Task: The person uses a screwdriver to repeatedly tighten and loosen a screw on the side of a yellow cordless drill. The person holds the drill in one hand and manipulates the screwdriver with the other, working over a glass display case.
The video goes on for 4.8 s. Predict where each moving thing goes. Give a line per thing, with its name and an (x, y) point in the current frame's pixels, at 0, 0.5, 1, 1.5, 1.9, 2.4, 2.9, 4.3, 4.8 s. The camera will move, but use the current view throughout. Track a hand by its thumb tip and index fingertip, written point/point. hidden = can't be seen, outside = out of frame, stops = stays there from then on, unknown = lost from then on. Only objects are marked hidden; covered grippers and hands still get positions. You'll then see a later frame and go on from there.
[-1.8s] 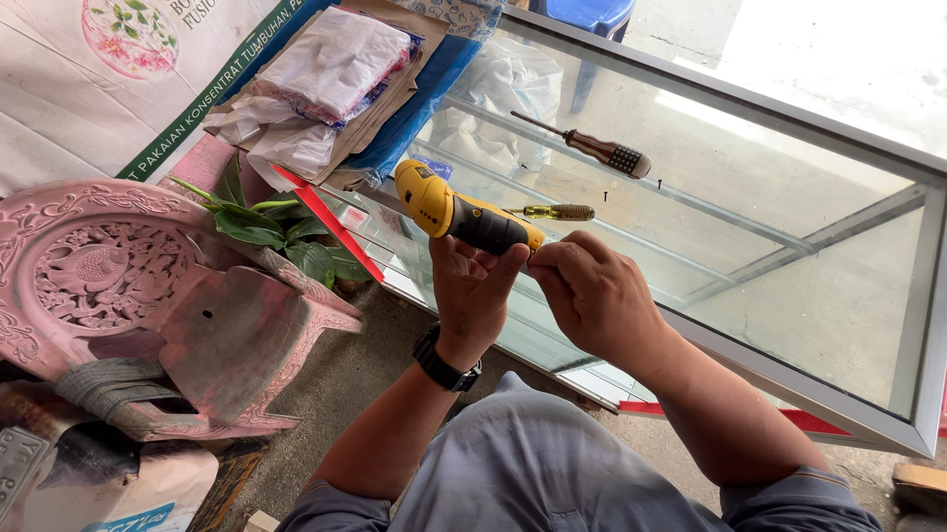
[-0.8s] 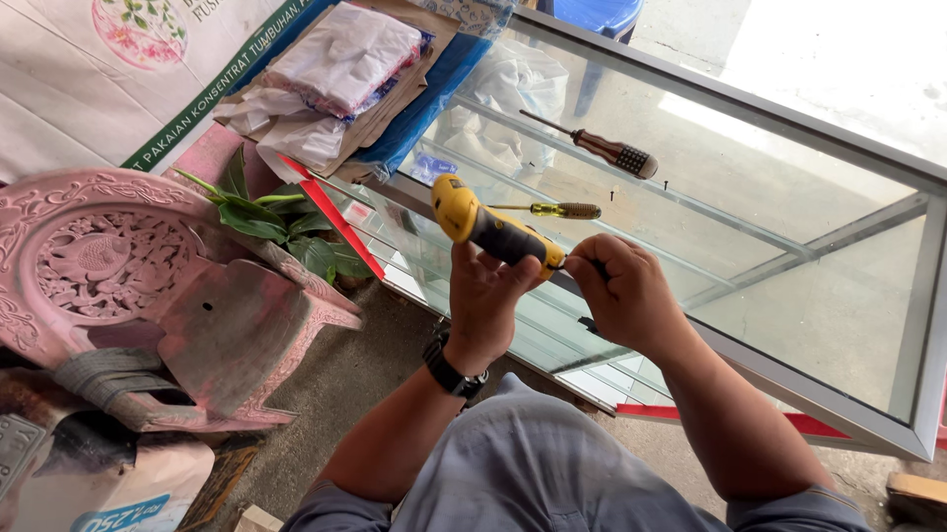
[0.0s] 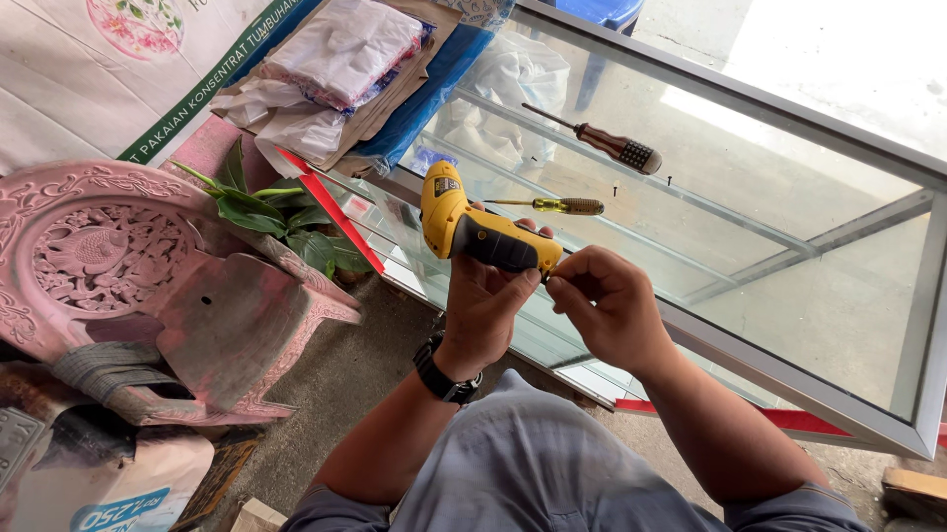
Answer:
yellow cordless drill: (473, 232) (474, 236) (467, 230) (451, 220) (438, 218) (436, 219) (427, 221) (421, 215) (418, 216)
small yellow-handled screwdriver: (556, 204) (556, 204) (556, 204) (556, 204) (556, 204) (556, 204) (549, 213) (536, 232) (544, 235)
large brown-handled screwdriver: (599, 140) (599, 140) (599, 140) (591, 130) (615, 129) (609, 150) (617, 153) stops
left hand: (533, 276)/(491, 208) (528, 285)/(489, 201) (519, 274)/(492, 209) (497, 255)/(492, 214) (491, 245)/(482, 210) (490, 241)/(470, 208) (491, 242)/(476, 210) (479, 234)/(462, 202) (483, 234)/(470, 204)
right hand: (551, 283)/(556, 283) (552, 273)/(557, 250) (546, 268)/(551, 258) (601, 153)/(600, 129) (638, 162)/(633, 121) (621, 168)/(617, 137) (555, 223)/(541, 203) (541, 241)/(526, 222) (545, 253)/(535, 224)

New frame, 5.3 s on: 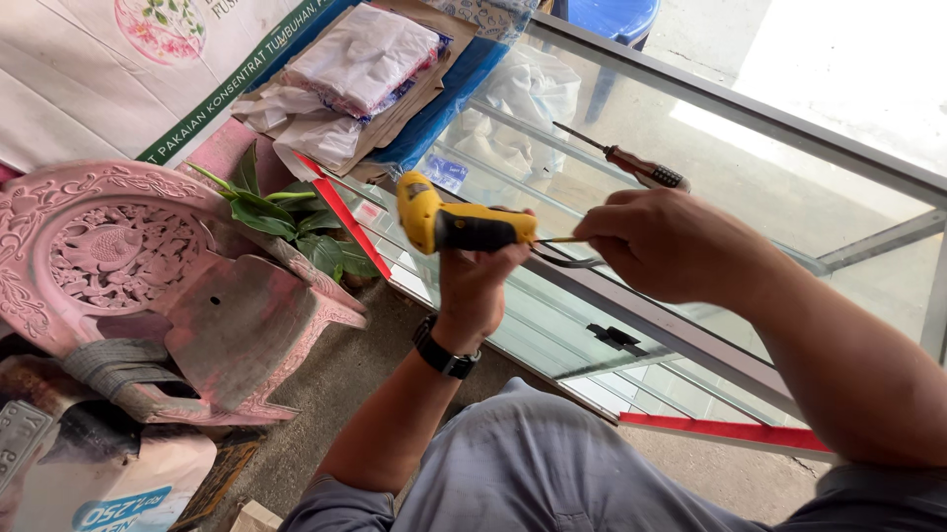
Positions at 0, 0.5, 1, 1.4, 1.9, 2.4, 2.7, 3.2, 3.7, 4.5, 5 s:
yellow cordless drill: (456, 223) (442, 217) (432, 209) (434, 211) (431, 205) (462, 204) (457, 212) (452, 212) (456, 216) (487, 218) (507, 218)
small yellow-handled screwdriver: (580, 239) (561, 276) (548, 338) (657, 206) (694, 241) (722, 252) (720, 251) (712, 246) stops
left hand: (522, 247)/(505, 215) (504, 231)/(487, 201) (474, 230)/(449, 188) (472, 235)/(449, 188) (459, 223)/(451, 190) (489, 232)/(478, 184) (475, 253)/(482, 199) (464, 258)/(477, 204) (448, 233)/(481, 208) (500, 223)/(502, 209) (505, 220)/(526, 210)
right hand: (591, 242)/(584, 242) (533, 282)/(551, 285) (522, 354)/(525, 324) (639, 230)/(652, 211) (672, 257)/(667, 245) (729, 269)/(719, 257) (727, 268)/(718, 256) (672, 219)/(677, 211) (593, 219)/(592, 212) (539, 303)/(535, 286) (530, 306)/(534, 289)

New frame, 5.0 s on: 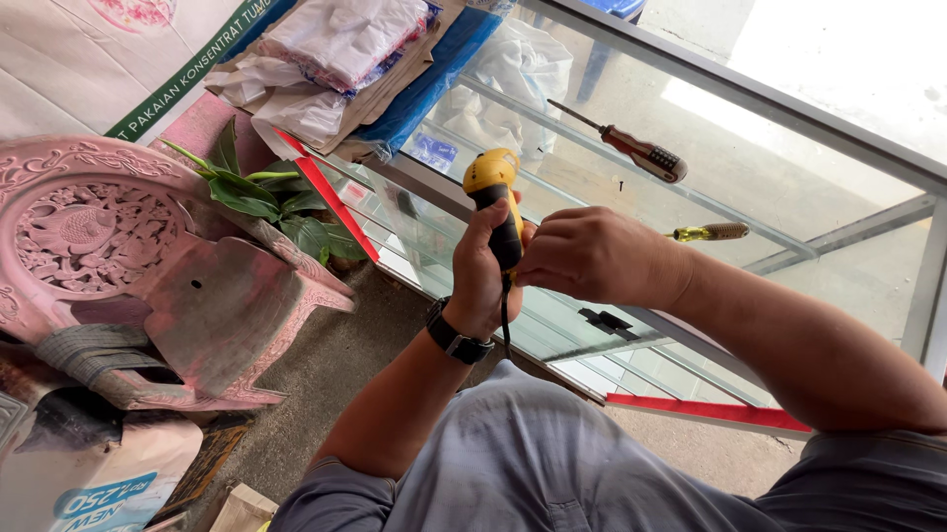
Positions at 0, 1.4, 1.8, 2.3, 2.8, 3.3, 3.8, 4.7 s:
yellow cordless drill: (497, 201) (508, 172) stops
small yellow-handled screwdriver: (698, 232) (629, 219) (595, 241) (588, 240) (598, 242) (607, 244) (608, 249) (607, 265)
left hand: (496, 203)/(517, 193) (503, 171)/(529, 167) (506, 170)/(528, 165) (506, 169)/(529, 163) (514, 173)/(534, 165) (520, 177)/(535, 165) (523, 185)/(533, 168) (518, 196)/(519, 189)
right hand: (523, 292)/(526, 274) (621, 232)/(624, 217) (602, 261)/(587, 236) (595, 259)/(580, 234) (603, 262)/(593, 234) (605, 261)/(602, 228) (609, 261)/(615, 240) (596, 276)/(607, 249)

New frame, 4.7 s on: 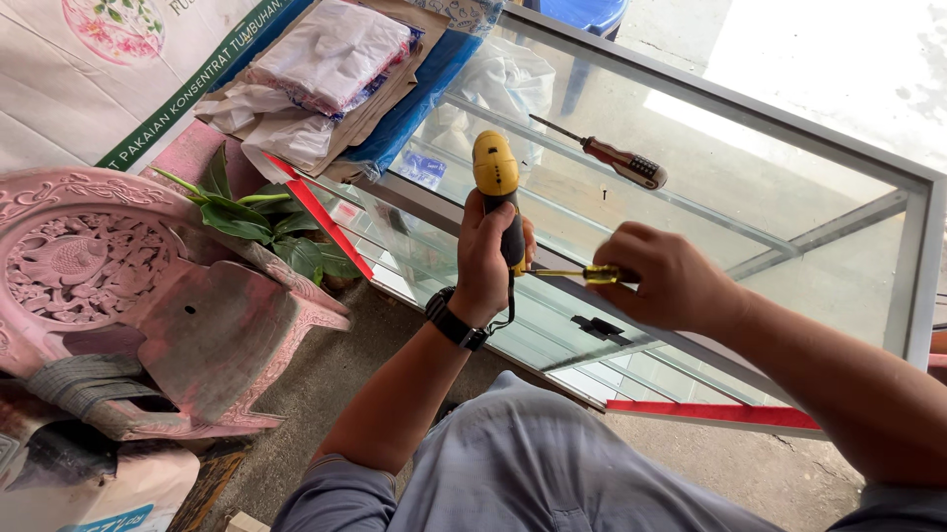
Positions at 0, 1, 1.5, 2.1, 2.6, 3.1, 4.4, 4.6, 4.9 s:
yellow cordless drill: (499, 189) (504, 200) (509, 199) (462, 189) (468, 201) (465, 242) (431, 185) stops
small yellow-handled screwdriver: (596, 273) (581, 280) (580, 287) (609, 258) (534, 256) (555, 272) (617, 167) (592, 182) (598, 184)
left hand: (507, 209)/(508, 203) (512, 218)/(515, 209) (517, 223)/(522, 204) (460, 222)/(493, 185) (463, 267)/(487, 186) (449, 274)/(499, 226) (441, 196)/(464, 207) stops
right hand: (587, 284)/(596, 257) (587, 296)/(581, 271) (573, 305)/(585, 288) (581, 280)/(602, 274) (501, 297)/(503, 268) (501, 294)/(534, 244) (608, 189)/(624, 204) (589, 192)/(606, 203) (598, 201)/(609, 208)

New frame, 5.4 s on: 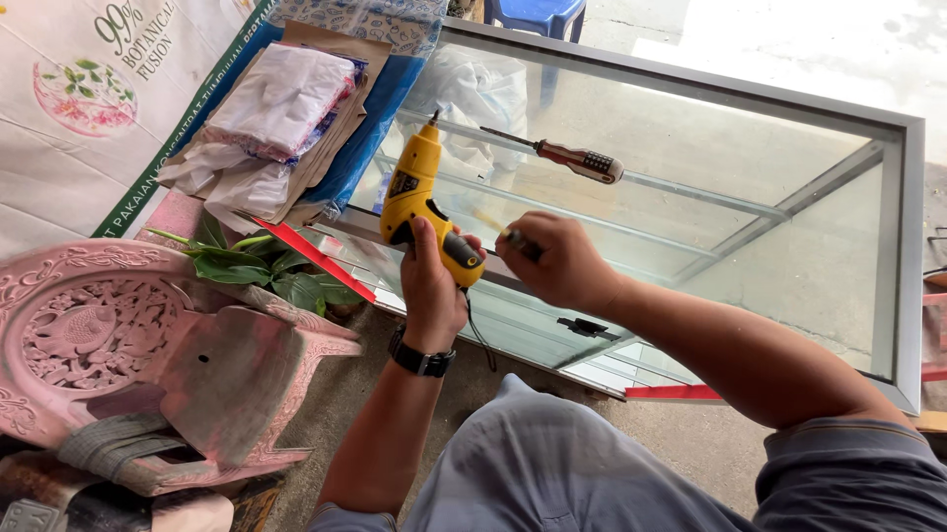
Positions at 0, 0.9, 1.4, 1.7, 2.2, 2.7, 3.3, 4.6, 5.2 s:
yellow cordless drill: (413, 207) (450, 196) (445, 198) (403, 197) (403, 203) (408, 200) (425, 202) (489, 236) (446, 228)
small yellow-handled screwdriver: (512, 238) (537, 234) (534, 220) (542, 214) (523, 242) (523, 243) (498, 245) (576, 284) (549, 287)
left hand: (414, 223)/(449, 229) (463, 214)/(484, 216) (455, 222)/(471, 210) (426, 218)/(438, 211) (422, 217)/(435, 215) (432, 222)/(441, 217) (455, 224)/(452, 217) (506, 279)/(478, 242) (478, 269)/(449, 241)
right hand: (507, 251)/(510, 249) (517, 257)/(519, 250) (520, 243)/(521, 244) (553, 230)/(538, 204) (532, 257)/(526, 245) (530, 256)/(527, 244) (499, 253)/(503, 241) (570, 293)/(580, 277) (541, 302)/(541, 272)

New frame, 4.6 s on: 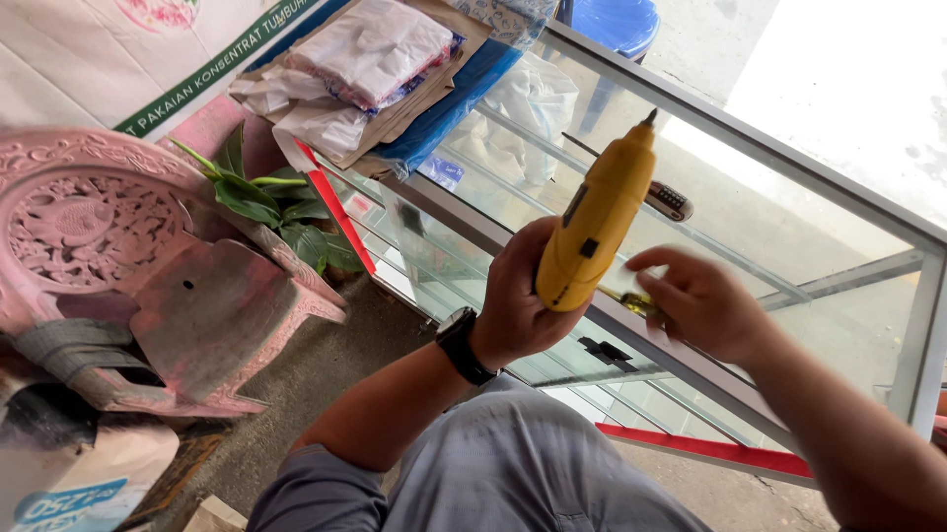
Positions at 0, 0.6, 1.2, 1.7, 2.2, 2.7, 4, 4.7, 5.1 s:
yellow cordless drill: (589, 229) (538, 211) (517, 215) (516, 216) (522, 213) (524, 216) (518, 220) (537, 230) (530, 228)
small yellow-handled screwdriver: (633, 301) (608, 297) (602, 285) (605, 287) (616, 295) (617, 304) (609, 299) (590, 320) (594, 303)
left hand: (592, 275)/(578, 232) (555, 260)/(538, 225) (544, 262)/(528, 232) (546, 268)/(536, 245) (552, 267)/(555, 262) (561, 269)/(557, 265) (548, 273)/(548, 253) (555, 282)/(546, 252) (554, 277)/(539, 249)
right hand: (624, 309)/(640, 296) (598, 309)/(602, 281) (603, 306)/(605, 278) (603, 303)/(604, 276) (607, 306)/(601, 284) (615, 324)/(619, 287) (606, 318)/(615, 293) (592, 308)/(579, 319) (590, 308)/(585, 292)

